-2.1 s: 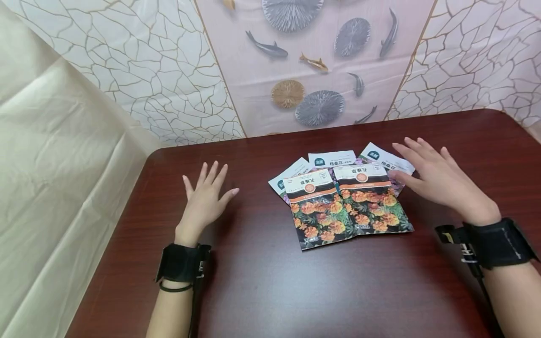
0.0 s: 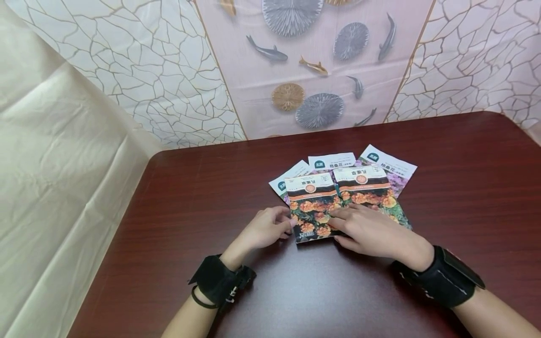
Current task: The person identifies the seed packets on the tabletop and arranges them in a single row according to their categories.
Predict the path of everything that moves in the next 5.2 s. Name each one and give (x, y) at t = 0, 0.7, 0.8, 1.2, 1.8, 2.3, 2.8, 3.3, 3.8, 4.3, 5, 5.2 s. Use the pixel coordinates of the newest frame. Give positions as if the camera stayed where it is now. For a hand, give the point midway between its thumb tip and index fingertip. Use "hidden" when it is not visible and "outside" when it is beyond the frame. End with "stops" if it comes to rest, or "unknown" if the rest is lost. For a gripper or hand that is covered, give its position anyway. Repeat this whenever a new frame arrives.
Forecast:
orange marigold seed packet: (315, 207) (313, 202) (313, 200) (310, 192) (291, 181) (249, 170) (229, 176) (209, 193) (199, 202) (194, 205) stops
left hand: (300, 215) (300, 214) (299, 212) (296, 205) (278, 194) (237, 183) (217, 187) (197, 199) (185, 216) (180, 221) (178, 219) (179, 212)
right hand: (335, 230) (333, 224) (331, 225) (327, 226) (326, 225) (319, 230) (293, 231) (261, 235) (249, 242) (237, 246) (240, 248) (247, 243)

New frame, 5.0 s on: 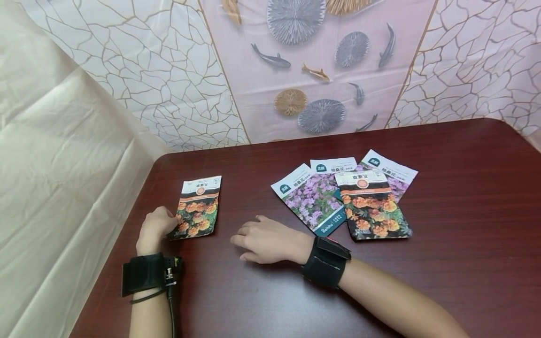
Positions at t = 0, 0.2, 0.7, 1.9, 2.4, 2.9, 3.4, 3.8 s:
left hand: (182, 220) (183, 213) (193, 200) (253, 194) (276, 205) (292, 220) (297, 230) (297, 232)
right hand: (243, 249) (249, 244) (276, 221) (347, 179) (386, 183) (389, 187) stops

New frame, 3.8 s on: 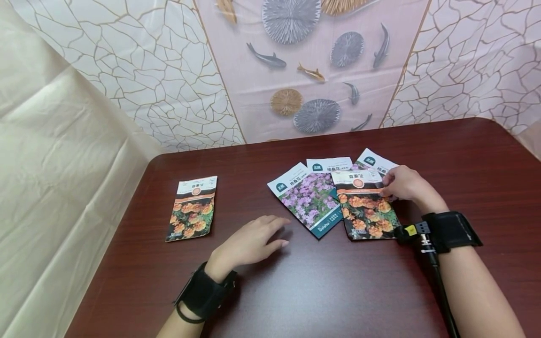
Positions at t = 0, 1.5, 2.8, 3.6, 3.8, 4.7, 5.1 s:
orange marigold seed packet: (366, 204) (347, 187) (289, 186) (257, 190) (253, 193) (249, 204) (249, 206)
left hand: (294, 232) (288, 213) (272, 202) (245, 198) (242, 201) (236, 211) (236, 216)
right hand: (386, 190) (378, 174) (321, 182) (279, 222) (276, 224) (275, 232) (277, 232)

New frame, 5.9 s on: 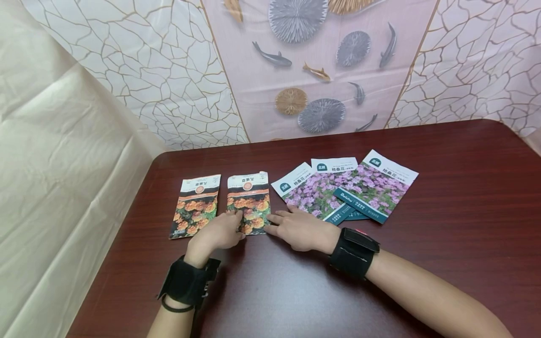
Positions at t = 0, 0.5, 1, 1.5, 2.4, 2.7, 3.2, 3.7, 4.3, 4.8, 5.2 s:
purple flower seed packet: (310, 196) (310, 196) (310, 196) (310, 196) (310, 196) (310, 196) (310, 196) (312, 201) (311, 193) (310, 188) (295, 196)
purple flower seed packet: (377, 187) (377, 187) (377, 187) (377, 187) (377, 187) (377, 187) (377, 187) (377, 187) (388, 191) stops
left hand: (251, 222) (248, 218) (248, 217) (251, 217) (290, 216) (298, 225) (300, 229) (301, 232) (297, 226) (294, 220) (292, 208)
right hand: (280, 231) (276, 232) (275, 230) (294, 218) (360, 194) (368, 199) (340, 213) (331, 218) (335, 217) (334, 210) (327, 212)

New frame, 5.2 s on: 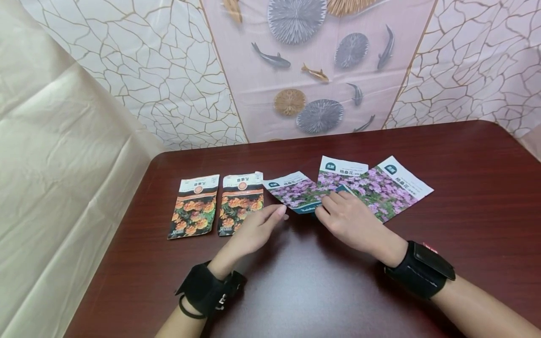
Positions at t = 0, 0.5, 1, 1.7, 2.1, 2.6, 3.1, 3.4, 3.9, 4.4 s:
left hand: (291, 208) (284, 203) (281, 207) (280, 205) (279, 203) (280, 203) (279, 202) (281, 205) (277, 205) (276, 207)
right hand: (326, 212) (315, 228) (312, 237) (320, 211) (328, 186) (327, 191) (326, 196) (328, 192) (324, 193) (321, 200)

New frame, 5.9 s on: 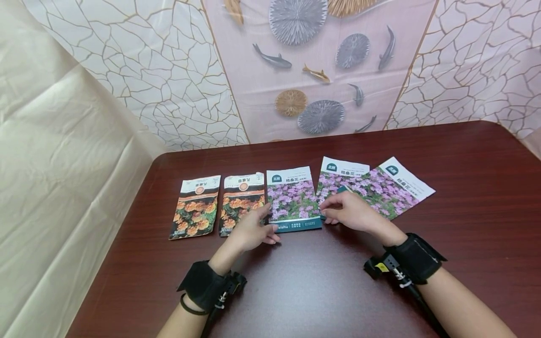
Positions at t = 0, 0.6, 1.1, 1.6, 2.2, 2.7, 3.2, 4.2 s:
purple flower seed packet: (342, 181) (342, 181) (341, 188) (342, 189) stops
left hand: (280, 212) (306, 233) (307, 247) (306, 248) unknown
right hand: (326, 209) (329, 206) (327, 215) (338, 219) (344, 222) (344, 223) (350, 210) (358, 213)

